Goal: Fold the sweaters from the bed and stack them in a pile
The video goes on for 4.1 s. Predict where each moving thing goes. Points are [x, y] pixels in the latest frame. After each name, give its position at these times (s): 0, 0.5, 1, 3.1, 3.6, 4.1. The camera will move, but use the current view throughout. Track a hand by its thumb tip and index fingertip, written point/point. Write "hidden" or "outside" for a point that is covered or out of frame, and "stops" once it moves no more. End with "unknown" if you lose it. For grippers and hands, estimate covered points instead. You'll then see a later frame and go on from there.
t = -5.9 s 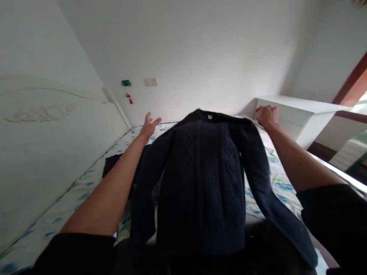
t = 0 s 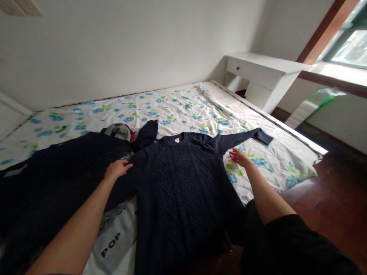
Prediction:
left hand: [131, 159]/[123, 164] [140, 145]/[133, 145] [143, 147]/[136, 145] [169, 217]/[174, 201] stops
right hand: [232, 149]/[233, 150] [229, 147]/[232, 148] [236, 142]/[238, 142] [254, 130]/[254, 130] [286, 141]/[289, 142] unknown

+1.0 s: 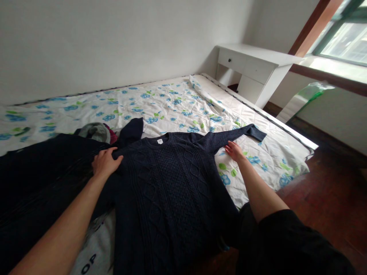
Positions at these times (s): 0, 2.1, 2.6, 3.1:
left hand: [122, 152]/[114, 149] [156, 230]/[161, 211] stops
right hand: [228, 141]/[231, 141] [246, 127]/[247, 128] [278, 138]/[281, 139] unknown

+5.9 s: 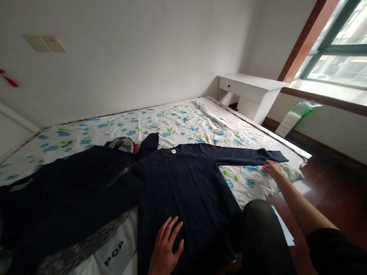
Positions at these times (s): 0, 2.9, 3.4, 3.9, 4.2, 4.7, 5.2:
right hand: [259, 160]/[262, 162] [249, 139]/[251, 133] [179, 210]/[171, 208] [201, 180]/[198, 177] [211, 170]/[212, 166] [209, 172]/[208, 166] [210, 174]/[207, 169]

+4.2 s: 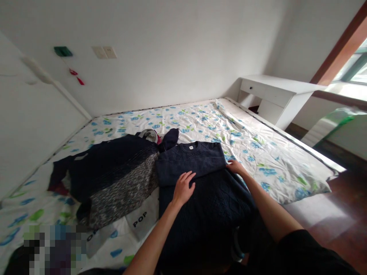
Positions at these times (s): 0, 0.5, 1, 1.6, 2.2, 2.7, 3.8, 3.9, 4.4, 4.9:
left hand: [192, 182]/[196, 172] [165, 177]/[168, 173] [176, 167]/[172, 167] [178, 171]/[175, 170] [160, 155]/[156, 156] [163, 173]/[160, 168] [157, 157]/[156, 158] [159, 159]/[156, 158] [161, 151]/[158, 152] [186, 183]/[187, 175]
right hand: [225, 166]/[226, 163] [223, 167]/[222, 162] [223, 169]/[221, 165] [223, 169]/[221, 165] [226, 164]/[229, 160] [224, 163]/[225, 162] [224, 163]/[222, 157] [225, 163]/[221, 157] [226, 164]/[221, 157] [225, 154]/[222, 151]

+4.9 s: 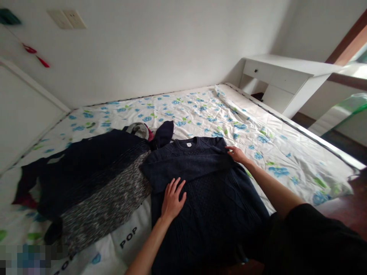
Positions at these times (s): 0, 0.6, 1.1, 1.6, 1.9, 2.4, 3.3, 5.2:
navy cable-knit sweater: [201, 191] [201, 190] [202, 193] [202, 198] [202, 198] [202, 197] [201, 197] [198, 195]
left hand: [183, 190]/[184, 179] [186, 195]/[186, 181] [185, 194]/[186, 181] [179, 234]/[181, 215] [173, 255]/[171, 233] [162, 256]/[158, 242] [160, 240]/[158, 239] unknown
right hand: [228, 152]/[224, 147] [225, 141]/[224, 139] [233, 167]/[234, 162] [246, 195]/[249, 189] [244, 192]/[248, 187] [251, 191]/[254, 188] [228, 164]/[230, 167] [216, 145]/[218, 138]

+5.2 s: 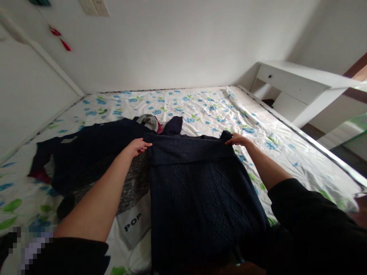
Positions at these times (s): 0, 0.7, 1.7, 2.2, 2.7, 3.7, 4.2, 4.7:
right hand: [224, 144]/[227, 138] [241, 182]/[243, 176] [242, 184]/[243, 180] [231, 179]/[238, 181] [229, 177]/[233, 174] [233, 205]/[227, 198] [237, 182]/[238, 179] unknown

